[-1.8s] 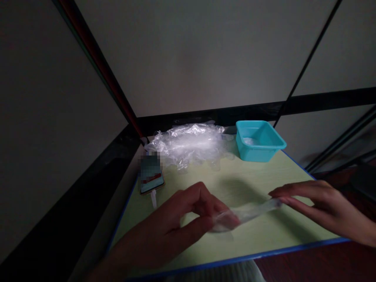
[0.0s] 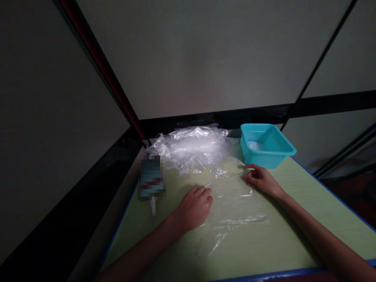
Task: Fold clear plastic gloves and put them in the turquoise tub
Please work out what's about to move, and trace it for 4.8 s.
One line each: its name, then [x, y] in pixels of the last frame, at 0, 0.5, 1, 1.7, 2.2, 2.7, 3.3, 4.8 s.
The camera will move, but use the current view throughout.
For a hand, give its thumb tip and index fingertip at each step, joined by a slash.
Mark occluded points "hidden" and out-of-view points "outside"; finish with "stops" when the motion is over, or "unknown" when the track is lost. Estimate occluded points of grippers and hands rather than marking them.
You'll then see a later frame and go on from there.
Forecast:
clear plastic glove: [226, 207] [227, 206] [226, 205] [229, 213] [226, 214] [225, 214] [226, 218] [229, 219]
left hand: [208, 207]/[209, 208] [209, 208]/[208, 207] [196, 174]/[201, 169] [226, 237]/[234, 207] [211, 171]/[210, 166] [217, 172]/[217, 167] [209, 195]/[214, 194] [230, 217]/[228, 191]
right hand: [244, 177]/[243, 170] [245, 177]/[243, 171] [247, 173]/[246, 169] [244, 177]/[240, 175] [245, 178]/[241, 175] [247, 176]/[242, 173] [245, 178]/[240, 178] [250, 205]/[245, 179]

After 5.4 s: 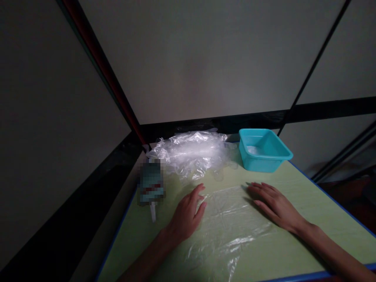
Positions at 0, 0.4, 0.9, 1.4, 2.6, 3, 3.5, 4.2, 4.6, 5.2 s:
clear plastic glove: [228, 223] [227, 215] [225, 216] [226, 213] [221, 212] [221, 211] [220, 211] [223, 209] [223, 210] [227, 210]
left hand: [203, 203]/[205, 187] [201, 197]/[202, 181] [224, 246]/[231, 239] [222, 244]/[232, 243] [212, 217]/[217, 220] [207, 224]/[218, 216] [217, 240]/[230, 236] [210, 229]/[220, 229] [200, 216]/[209, 214] [196, 231]/[210, 227]
right hand: [255, 202]/[247, 190] [251, 193]/[245, 184] [230, 215]/[223, 194] [262, 207]/[258, 188] [230, 227]/[219, 215] [230, 209]/[225, 205] [233, 219]/[226, 214] [253, 207]/[248, 204] [253, 206]/[247, 204] [273, 225]/[258, 216]

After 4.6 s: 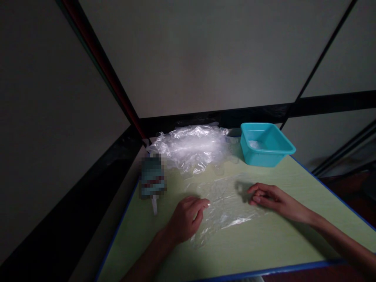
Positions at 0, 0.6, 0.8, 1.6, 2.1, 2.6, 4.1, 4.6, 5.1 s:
clear plastic glove: [224, 204] [228, 203] [230, 204] [227, 223] [235, 226] [234, 225] [234, 226] [236, 231] [235, 227]
left hand: [201, 209]/[211, 208] [197, 224]/[211, 220] [196, 216]/[207, 213] [237, 251]/[240, 230] outside/[253, 249] [214, 215]/[217, 190] [207, 191]/[227, 203] [196, 183]/[220, 195] [201, 189]/[223, 201]
right hand: [254, 200]/[248, 198] [273, 218]/[259, 209] [279, 235]/[262, 224] [249, 240]/[233, 233] [250, 203]/[241, 200] [229, 214]/[216, 191] [235, 196]/[232, 210] [251, 217]/[256, 219] [270, 281]/outside

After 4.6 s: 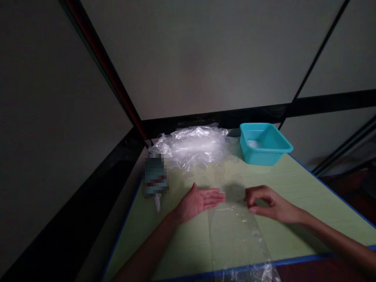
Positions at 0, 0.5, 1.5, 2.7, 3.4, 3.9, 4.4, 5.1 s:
clear plastic glove: [236, 226] [235, 222] [228, 195] [227, 192] stops
left hand: [197, 181]/[221, 192] [202, 186]/[224, 198] [203, 184]/[217, 182] [205, 205]/[200, 189] [205, 205]/[200, 190] [204, 206]/[198, 190] stops
right hand: [250, 212]/[255, 214] [270, 273]/[274, 275] [240, 173]/[244, 176] [252, 207]/[250, 198] [250, 198]/[251, 189] [250, 200]/[250, 190] [250, 199]/[250, 190] [248, 199]/[245, 190]

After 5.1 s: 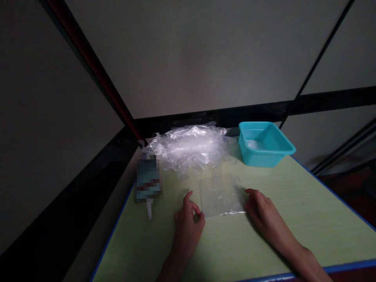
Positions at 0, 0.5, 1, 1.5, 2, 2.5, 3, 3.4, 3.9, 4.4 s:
left hand: [199, 215]/[194, 194] [221, 246]/[222, 209] [212, 222]/[212, 193] [217, 212]/[218, 187] [216, 215]/[219, 186] [215, 209]/[217, 187] [209, 205]/[213, 197] [210, 208]/[212, 210] [212, 220]/[215, 208] [209, 205]/[215, 206]
right hand: [247, 206]/[244, 195] [241, 247]/[229, 211] [240, 216]/[233, 187] [221, 204]/[217, 180] [222, 207]/[218, 179] [229, 196]/[223, 177] [245, 204]/[243, 201] [251, 213]/[254, 219] [250, 209]/[246, 213] [248, 192]/[247, 195]

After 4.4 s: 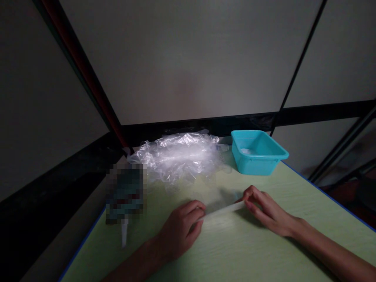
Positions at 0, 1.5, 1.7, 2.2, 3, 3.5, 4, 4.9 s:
clear plastic glove: [222, 204] [221, 224] [219, 220] [217, 234] [216, 239] [218, 236] [223, 220] [227, 221]
left hand: [201, 222]/[209, 223] [192, 206]/[196, 191] [196, 209]/[199, 190] [187, 194]/[191, 189] [186, 192]/[191, 190] [186, 192]/[192, 191] [186, 192]/[191, 191] [253, 233]/[232, 190]
right hand: [246, 202]/[246, 207] [242, 192]/[235, 192] [242, 191]/[235, 192] [241, 206]/[240, 212] [250, 249]/[221, 194] [252, 249]/[224, 190] [249, 224]/[232, 179] [225, 222]/[218, 192]

